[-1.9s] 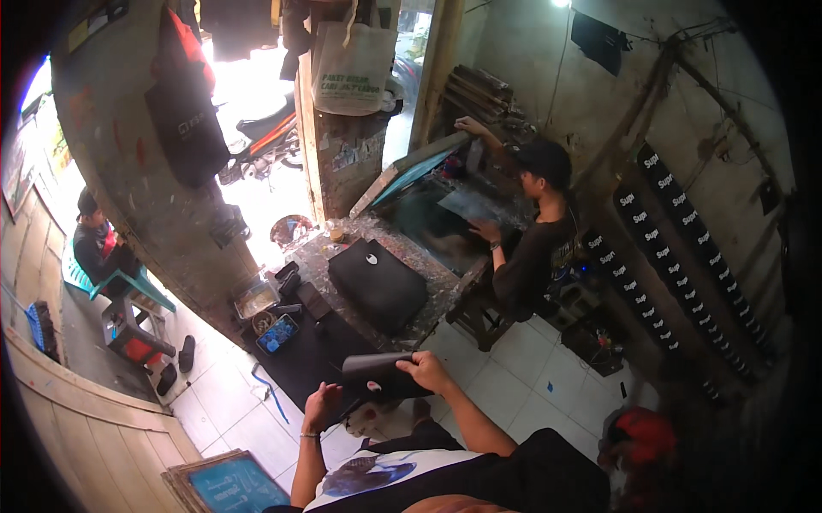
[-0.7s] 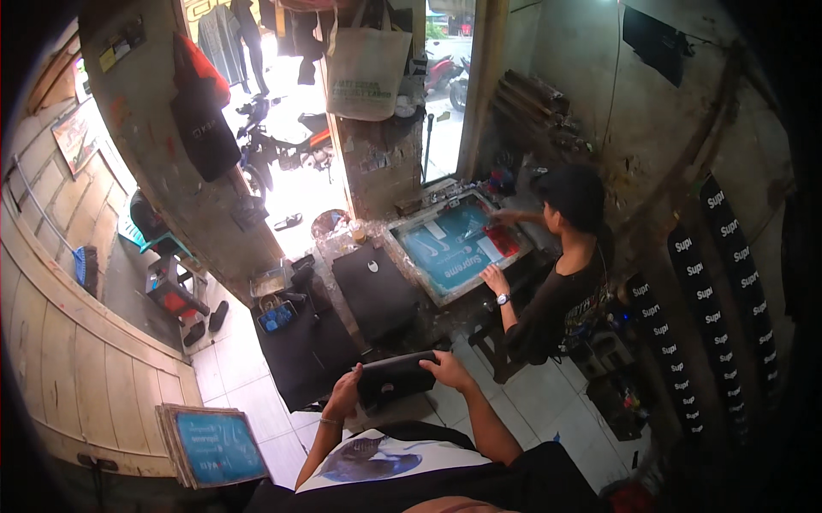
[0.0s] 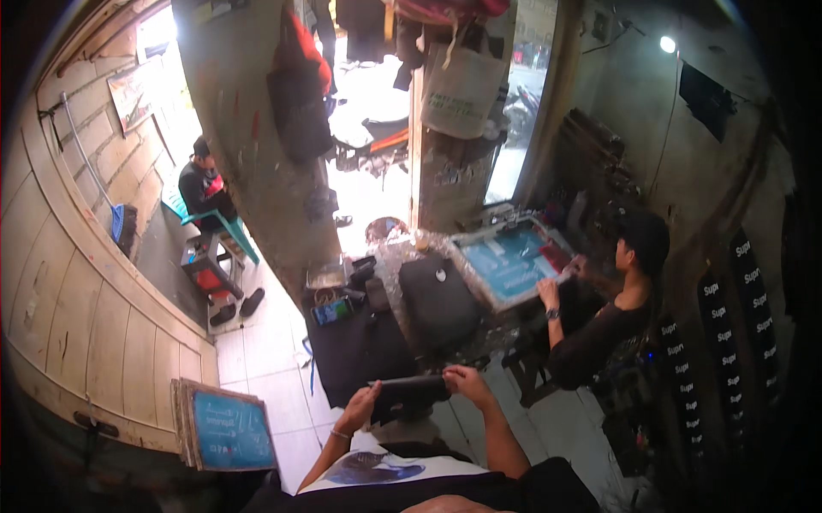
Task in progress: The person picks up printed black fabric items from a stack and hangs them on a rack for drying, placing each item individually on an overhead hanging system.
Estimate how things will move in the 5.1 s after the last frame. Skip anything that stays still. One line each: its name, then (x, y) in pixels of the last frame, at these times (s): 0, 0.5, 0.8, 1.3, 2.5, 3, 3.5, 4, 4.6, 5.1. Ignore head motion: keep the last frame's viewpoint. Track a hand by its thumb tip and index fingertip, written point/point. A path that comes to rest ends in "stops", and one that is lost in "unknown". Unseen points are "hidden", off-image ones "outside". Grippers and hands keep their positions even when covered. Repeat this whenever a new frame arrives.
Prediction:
black fabric piece with printed logo: (410, 396) (344, 400) (334, 398) (340, 380) (357, 369) (355, 373) (325, 366) (393, 375) (581, 417) (655, 427)
black fabric piece with printed logo: hidden hidden hidden hidden (447, 319) (439, 332) (455, 330) (516, 403) (603, 472) (657, 489)
left hand: (377, 382)/(373, 404) (314, 381)/(322, 400) (301, 382)/(302, 404) (314, 373)/(326, 388) (322, 364)/(333, 369) (320, 366)/(331, 370) (296, 356)/(306, 371) (365, 359)/(369, 374) (576, 397)/(571, 406) (663, 403)/(654, 412)
right hand: (448, 374)/(444, 373) (383, 387)/(382, 386) (375, 383)/(374, 380) (423, 372)/(421, 374) (487, 325)/(480, 324) (469, 334)/(467, 339) (473, 338)/(474, 344) (538, 393)/(539, 409) (622, 477)/(616, 487) (674, 487)/(669, 496)

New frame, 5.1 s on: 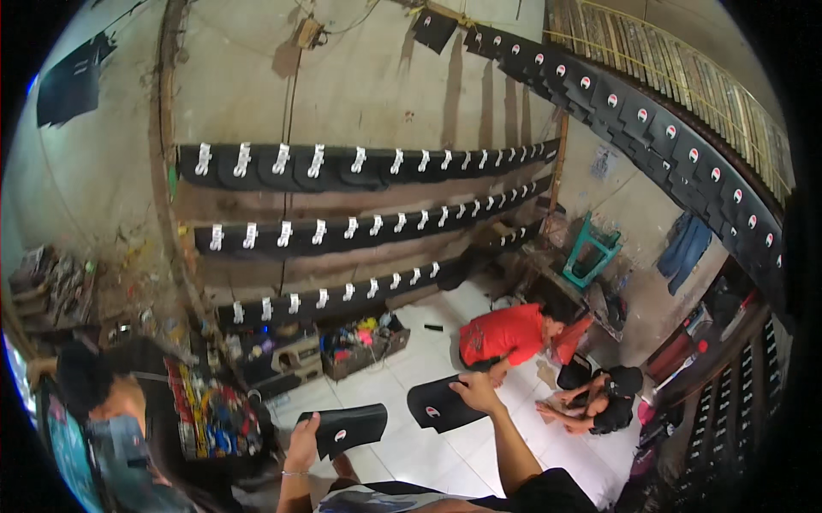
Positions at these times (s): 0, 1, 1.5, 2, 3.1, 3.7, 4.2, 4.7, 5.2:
black fabric piece with printed logo: (348, 428) (366, 240) (372, 234) (366, 244) (449, 31) (481, 46) (454, 49) hidden hidden
black fabric piece with printed logo: (444, 403) (450, 21) (454, 41) (435, 39) (435, 39) (435, 39) (435, 39) hidden hidden
left hand: (315, 414)/(324, 426) (344, 241)/(346, 254) (349, 230)/(352, 243) (344, 240)/(345, 253) (338, 278)/(349, 285) (354, 263)/(354, 260) (338, 324)/(336, 328) (381, 484)/(387, 482) outside
right hand: (453, 385)/(465, 388) (478, 11)/(478, 13) (477, 29)/(483, 31) (420, 197)/(422, 200) (475, 22)/(476, 27) (501, 34)/(504, 41) (455, 117)/(454, 114) (328, 346)/(319, 347) (292, 493)/(294, 495)

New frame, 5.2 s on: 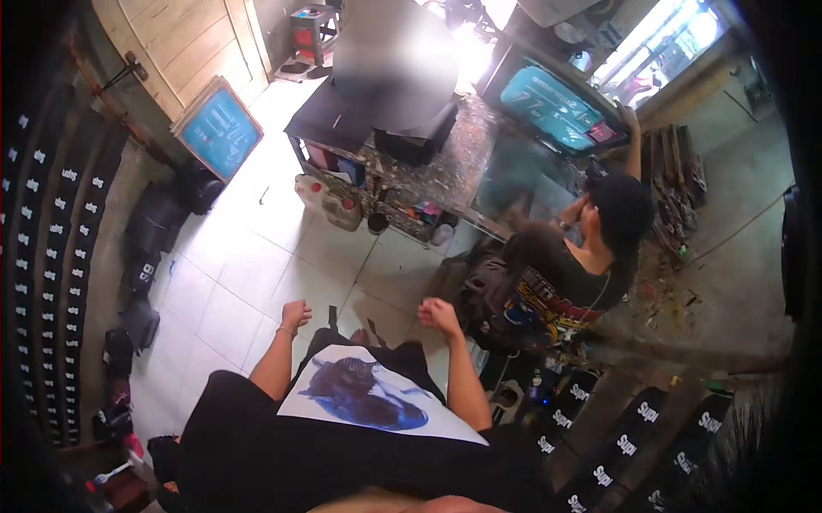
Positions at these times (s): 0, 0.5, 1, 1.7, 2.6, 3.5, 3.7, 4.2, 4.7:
black fabric piece with printed logo: hidden (417, 127) (417, 150) (327, 105) (265, 132) (239, 135) stops
left hand: (304, 302)/(308, 304) (288, 338)/(285, 340) (285, 239)/(288, 246) (266, 116)/(278, 122) (244, 118)/(250, 131) (221, 127)/(229, 132) (222, 127)/(229, 130) (225, 132)/(228, 134) (227, 133)/(231, 135)
right hand: (429, 305)/(425, 304) (428, 135)/(428, 160) (440, 157)/(442, 163) (345, 98)/(354, 99) (289, 139)/(290, 137) (329, 248)/(336, 254) (326, 242)/(327, 242) stops

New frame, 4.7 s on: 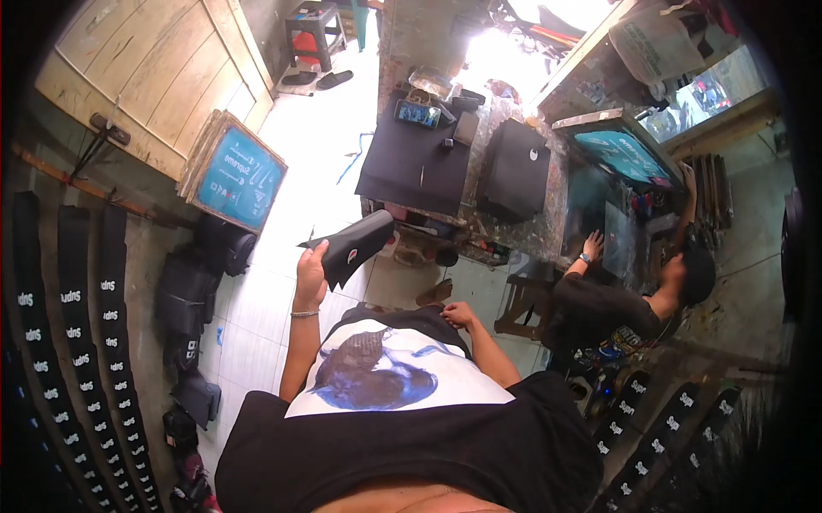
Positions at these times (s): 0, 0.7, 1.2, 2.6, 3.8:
black fabric piece with printed logo: (353, 246) (377, 255) (412, 245) (467, 193) (440, 190)
left hand: (325, 242)/(331, 243) (350, 246)/(357, 249) (390, 228)/(391, 246) (441, 164)/(442, 174) (411, 165)/(417, 171)
right hand: (441, 314)/(441, 314) (433, 309)/(430, 301) (448, 230)/(439, 233) (478, 304)/(475, 308) (516, 241)/(510, 241)

